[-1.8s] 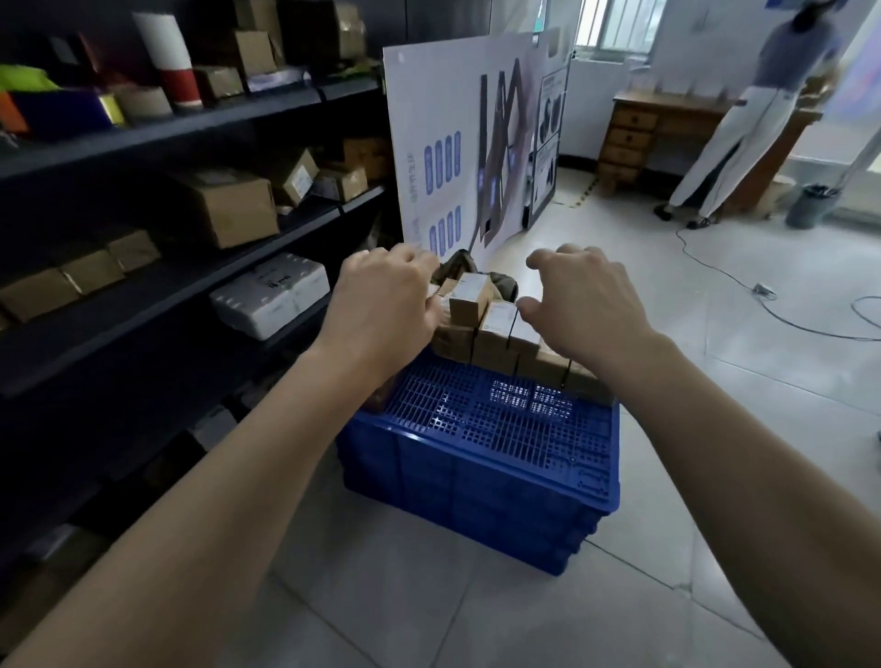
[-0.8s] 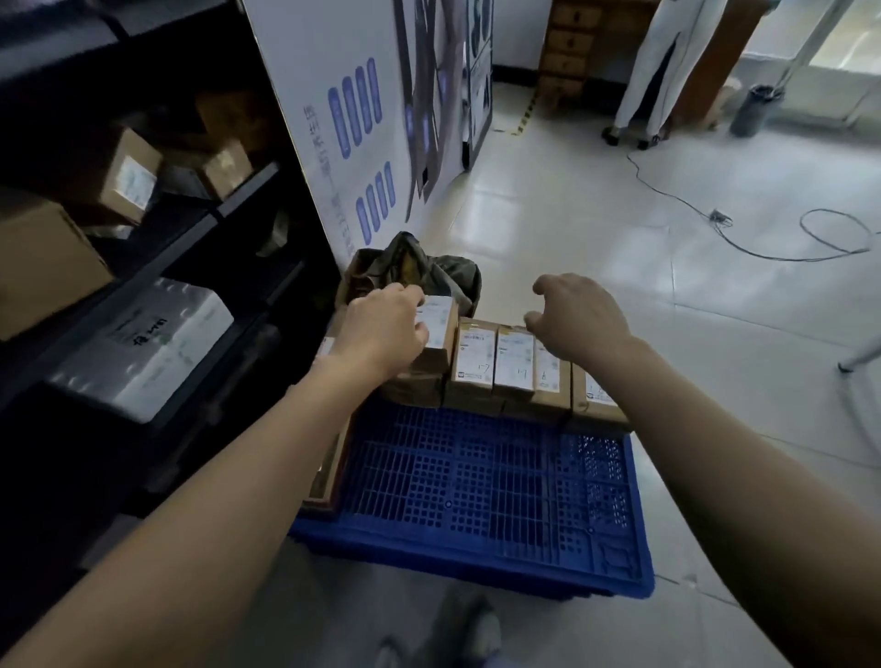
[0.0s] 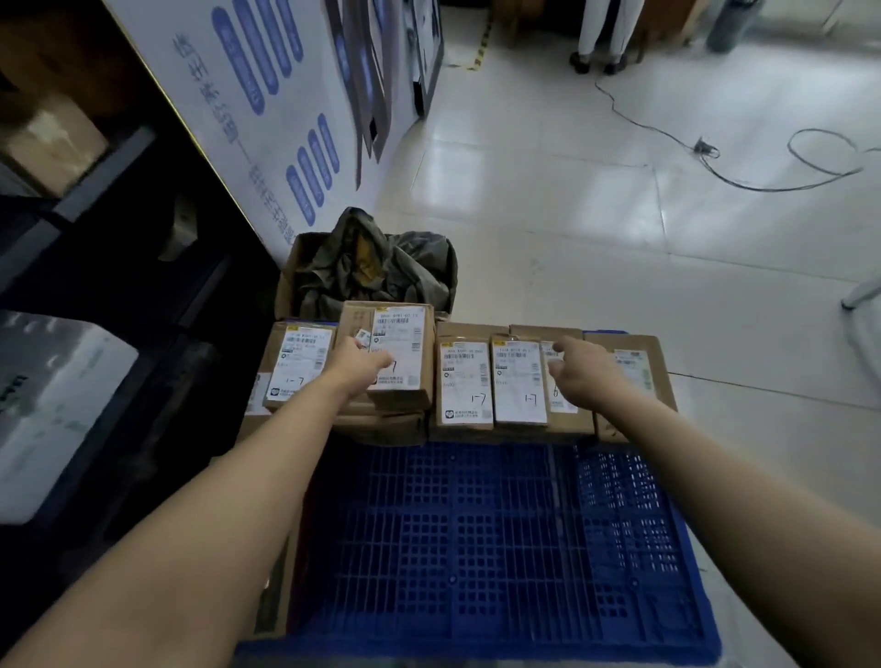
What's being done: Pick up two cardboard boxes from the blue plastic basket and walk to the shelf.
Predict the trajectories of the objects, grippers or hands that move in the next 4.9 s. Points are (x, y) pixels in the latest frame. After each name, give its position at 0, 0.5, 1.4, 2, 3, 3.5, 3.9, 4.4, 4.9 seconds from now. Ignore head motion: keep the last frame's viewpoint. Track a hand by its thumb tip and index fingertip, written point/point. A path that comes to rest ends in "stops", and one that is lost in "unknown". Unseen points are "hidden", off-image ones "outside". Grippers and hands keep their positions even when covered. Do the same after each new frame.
small cardboard box marked 1-7 with logo on label: (401, 354) (400, 352) (413, 302) outside hidden hidden hidden hidden hidden
small cardboard box marked 1-7 with plain label: (519, 383) (518, 383) (509, 329) (318, 29) hidden hidden hidden hidden hidden
left hand: (391, 354)/(374, 348) (411, 380)/(403, 356) (397, 300)/(405, 315) outside unknown
right hand: (553, 357)/(557, 353) (531, 367)/(524, 386) (523, 323)/(520, 328) (359, 5)/(333, 10) unknown

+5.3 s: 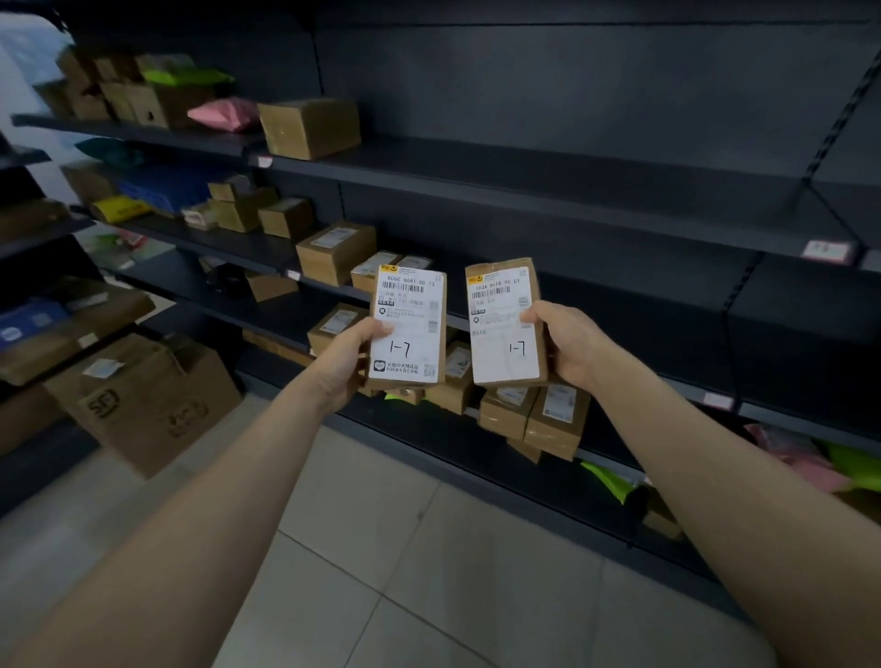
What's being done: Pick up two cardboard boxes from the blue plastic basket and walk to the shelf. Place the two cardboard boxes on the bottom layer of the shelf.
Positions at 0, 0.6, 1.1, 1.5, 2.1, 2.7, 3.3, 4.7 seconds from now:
small cardboard box marked 1-7 with logo on label: (407, 328) (407, 282) (417, 265) (434, 267) (433, 269) (434, 274) (425, 236) hidden
small cardboard box marked 1-7 with plain label: (504, 322) (472, 282) (465, 268) (475, 273) (472, 281) (463, 280) (443, 266) hidden
left hand: (389, 326)/(400, 326) (395, 282)/(404, 288) (414, 268)/(420, 275) (431, 269)/(433, 279) (433, 267)/(437, 282) (430, 269)/(428, 271) (472, 243)/(483, 243) unknown
right hand: (521, 319)/(517, 309) (486, 284)/(484, 282) (481, 275)/(480, 275) (487, 280)/(484, 283) (482, 289)/(483, 294) (478, 288)/(476, 294) (487, 265)/(506, 267) unknown

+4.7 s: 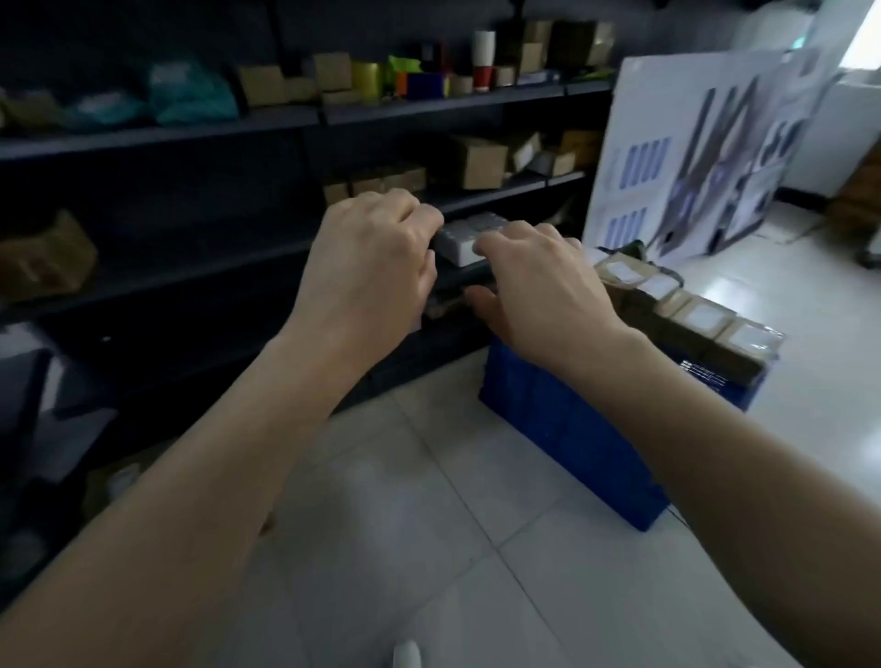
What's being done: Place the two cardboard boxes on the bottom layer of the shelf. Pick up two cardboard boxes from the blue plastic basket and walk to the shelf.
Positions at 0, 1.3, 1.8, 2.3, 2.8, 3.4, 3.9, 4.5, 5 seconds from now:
medium cardboard box marked 1-6: (695, 325) (695, 325) (695, 325) (695, 325) (695, 325) (694, 325) (699, 328) (741, 279) (774, 164)
medium cardboard box marked 1-6 with black scribble: (743, 347) (743, 347) (743, 347) (743, 347) (743, 347) (742, 347) (750, 355) (802, 306) (846, 190)
left hand: (422, 252)/(426, 225) (699, 187)/(706, 179) (722, 218)/(724, 219) (727, 249)/(726, 247) (712, 298)/(706, 292) (695, 314)/(679, 312) (703, 312)/(682, 306) (753, 260)/(730, 267) (771, 147)/(776, 150)
right hand: (467, 285)/(476, 245) (751, 201)/(766, 195) (791, 241)/(805, 238) (788, 267)/(804, 269) (777, 314)/(781, 319) (756, 338)/(756, 353) (763, 348)/(775, 359) (815, 301)/(829, 308) (864, 185)/(850, 190)

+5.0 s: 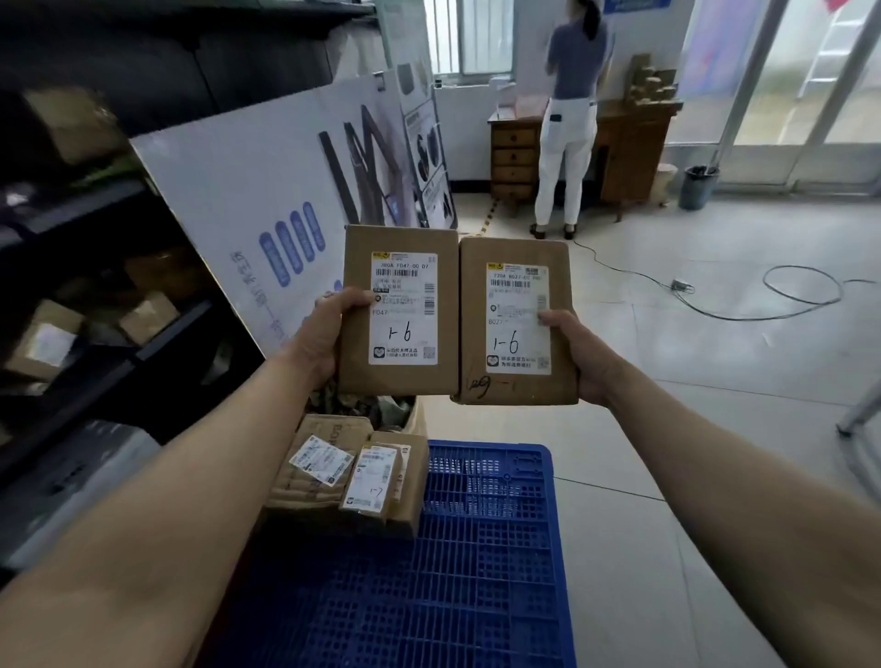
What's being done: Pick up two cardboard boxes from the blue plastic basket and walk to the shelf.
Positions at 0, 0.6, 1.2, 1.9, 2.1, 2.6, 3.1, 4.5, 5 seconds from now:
medium cardboard box marked 1-6: (401, 311) outside hidden hidden hidden hidden hidden hidden hidden
medium cardboard box marked 1-6 with black scribble: (516, 321) (232, 420) hidden hidden hidden hidden hidden hidden hidden
left hand: (373, 301)/(387, 298) outside unknown
right hand: (535, 318)/(520, 315) (257, 405)/(242, 388) unknown

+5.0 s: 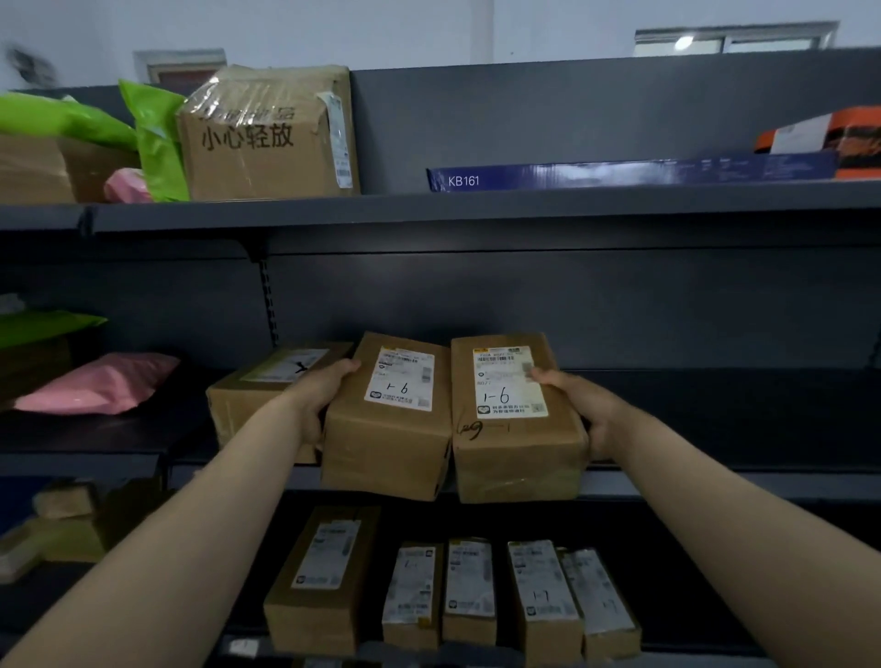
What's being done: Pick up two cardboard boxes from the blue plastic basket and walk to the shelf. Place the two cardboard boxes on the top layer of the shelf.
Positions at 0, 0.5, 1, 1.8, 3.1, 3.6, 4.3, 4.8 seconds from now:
medium cardboard box marked 1-6: (391, 412) (381, 418) (384, 433) hidden hidden hidden hidden hidden
medium cardboard box marked 1-6 with black scribble: (513, 415) (497, 417) (490, 424) hidden hidden hidden hidden hidden
left hand: (369, 359)/(372, 386) (396, 430)/(398, 386) (487, 387)/(504, 348) outside unknown
right hand: (519, 374)/(519, 398) (520, 371)/(518, 388) (526, 387)/(542, 357) unknown

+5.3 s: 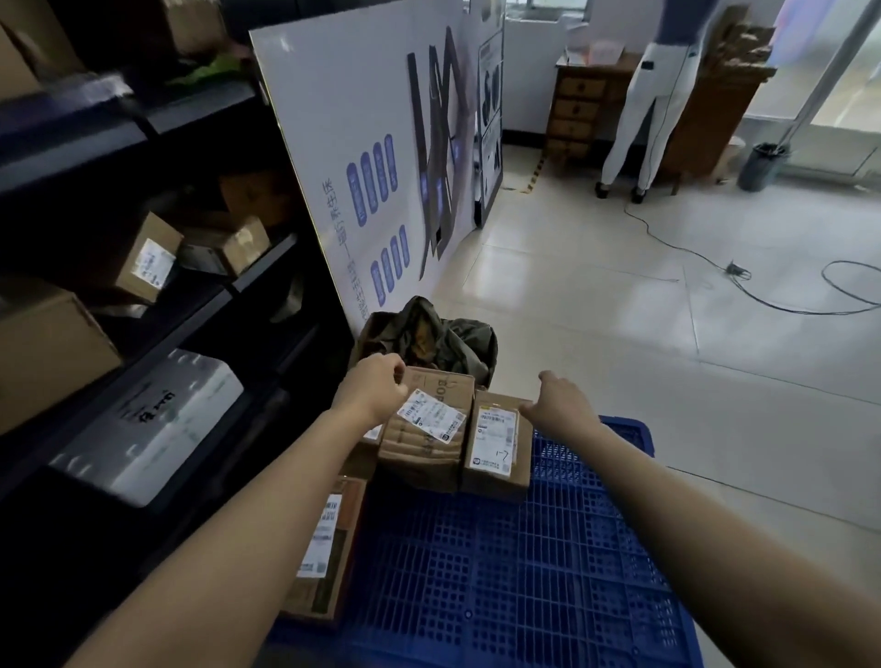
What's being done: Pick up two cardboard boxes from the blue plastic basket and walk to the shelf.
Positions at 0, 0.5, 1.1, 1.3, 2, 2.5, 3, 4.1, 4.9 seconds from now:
large crumpled cardboard box with slanted label: (428, 426) (428, 426) (428, 426) (428, 426) (435, 427) (436, 429) (438, 428) (449, 420) (448, 384)
small taped cardboard box marked 1-7: (493, 443) (493, 443) (491, 442) (487, 440) (498, 437) (503, 438) (504, 438) (520, 438) (527, 407)
left hand: (402, 383)/(401, 373) (393, 414)/(390, 400) (409, 418)/(399, 416) (410, 416)/(404, 417) (421, 417)/(399, 406) (432, 415)/(425, 409) (432, 419)/(433, 423) (421, 409)/(422, 411) (430, 381)/(434, 390)
right hand: (519, 403)/(541, 384) (503, 417)/(507, 433) (504, 413)/(501, 433) (494, 417)/(497, 433) (504, 417)/(502, 428) (509, 419)/(506, 430) (512, 419)/(509, 427) (528, 421)/(522, 431) (530, 385)/(521, 393)

